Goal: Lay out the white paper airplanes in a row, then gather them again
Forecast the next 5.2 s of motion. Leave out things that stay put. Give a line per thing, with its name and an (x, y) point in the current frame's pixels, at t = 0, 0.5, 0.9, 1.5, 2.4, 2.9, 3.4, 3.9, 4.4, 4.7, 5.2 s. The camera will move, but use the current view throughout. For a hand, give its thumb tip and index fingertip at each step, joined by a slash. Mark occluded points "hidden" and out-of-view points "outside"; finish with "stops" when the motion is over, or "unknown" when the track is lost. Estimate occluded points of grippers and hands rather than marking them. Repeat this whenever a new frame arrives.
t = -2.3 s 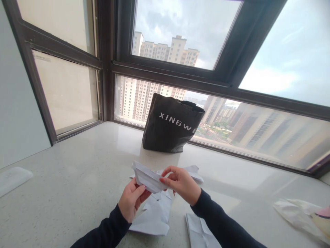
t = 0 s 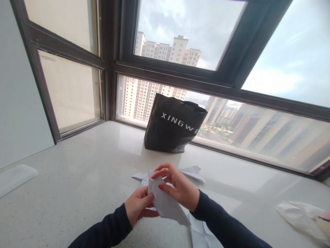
narrow white paper airplane: (156, 187) (157, 192) (159, 195) (163, 191) (172, 230) outside (204, 245) (198, 184) stops
wide white paper airplane: (168, 203) (168, 207) (169, 212) (169, 205) hidden hidden hidden hidden hidden hidden hidden
left hand: (159, 194)/(160, 194) (153, 206)/(160, 196) (158, 199)/(160, 197) (158, 193)/(162, 192) (160, 211)/(171, 205) outside (187, 242)/(173, 234) (187, 178)/(185, 174) unknown
right hand: (161, 188)/(157, 174) (164, 192)/(149, 167) (161, 196)/(143, 174) (165, 192)/(160, 181) (187, 243)/(182, 241) unknown

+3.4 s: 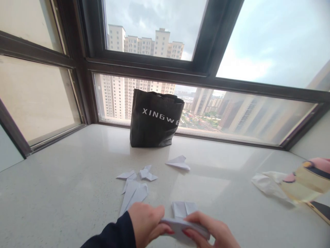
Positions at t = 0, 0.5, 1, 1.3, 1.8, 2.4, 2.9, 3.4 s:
narrow white paper airplane: (184, 228) (182, 172) stops
pointed white paper airplane: (133, 196) (133, 196) (133, 196) (133, 196) (133, 196) (136, 195) (152, 214) (117, 178)
left hand: (170, 228)/(158, 224) (173, 169)/(172, 165) unknown
right hand: (186, 219)/(188, 222) (187, 172)/(191, 173) (189, 174)/(192, 172) (189, 173)/(193, 170) (197, 166)/(196, 166) (171, 185)/(165, 182) (162, 207)/(161, 190) (153, 223)/(145, 200)

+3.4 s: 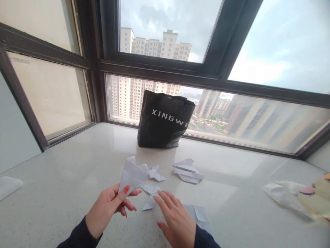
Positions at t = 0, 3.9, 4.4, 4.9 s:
pointed white paper airplane: (133, 176) hidden hidden (186, 178)

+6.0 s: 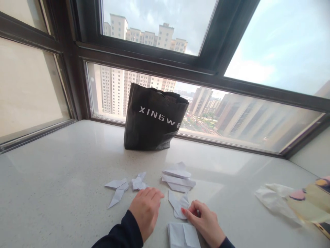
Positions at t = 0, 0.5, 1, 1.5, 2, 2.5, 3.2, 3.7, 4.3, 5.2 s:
pointed white paper airplane: (178, 204) (183, 212) stops
white folded paper with wings: (139, 183) (141, 183) (171, 180) (183, 196) (179, 201) (181, 203) (180, 202) (181, 202) (185, 206) hidden
white folded paper with wings: (118, 189) (118, 189) (118, 189) (118, 189) (118, 189) (118, 189) (121, 187) (158, 199) (172, 203) (188, 192)
left hand: (155, 205)/(164, 201) (143, 187)/(137, 176) (169, 188)/(169, 188) (180, 207)/(177, 196) (164, 223)/(181, 218) (165, 221)/(180, 219) (121, 192)/(121, 181) (158, 199)/(164, 196) (172, 198)/(184, 193) (185, 193)/(186, 191)
right hand: (184, 209)/(190, 219) (188, 201)/(196, 214) (193, 201)/(187, 202) (188, 201)/(191, 210) (183, 203)/(191, 214) (184, 204)/(189, 202) (181, 206)/(189, 196) (181, 207)/(188, 194) (195, 194)/(193, 190) (192, 200)/(188, 198)

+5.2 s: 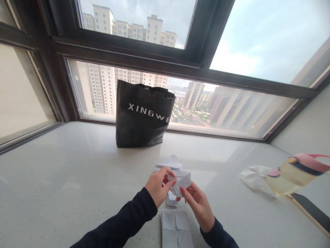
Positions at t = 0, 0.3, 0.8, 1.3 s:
white folded paper with wings: (180, 182) (175, 187) (174, 193) (172, 188)
left hand: (175, 182)/(175, 180) (169, 188)/(171, 185) (167, 192)/(168, 186) (181, 227)/(179, 206)
right hand: (181, 188)/(178, 187) (177, 190)/(184, 200) (175, 194)/(183, 199) (175, 194)/(183, 197)

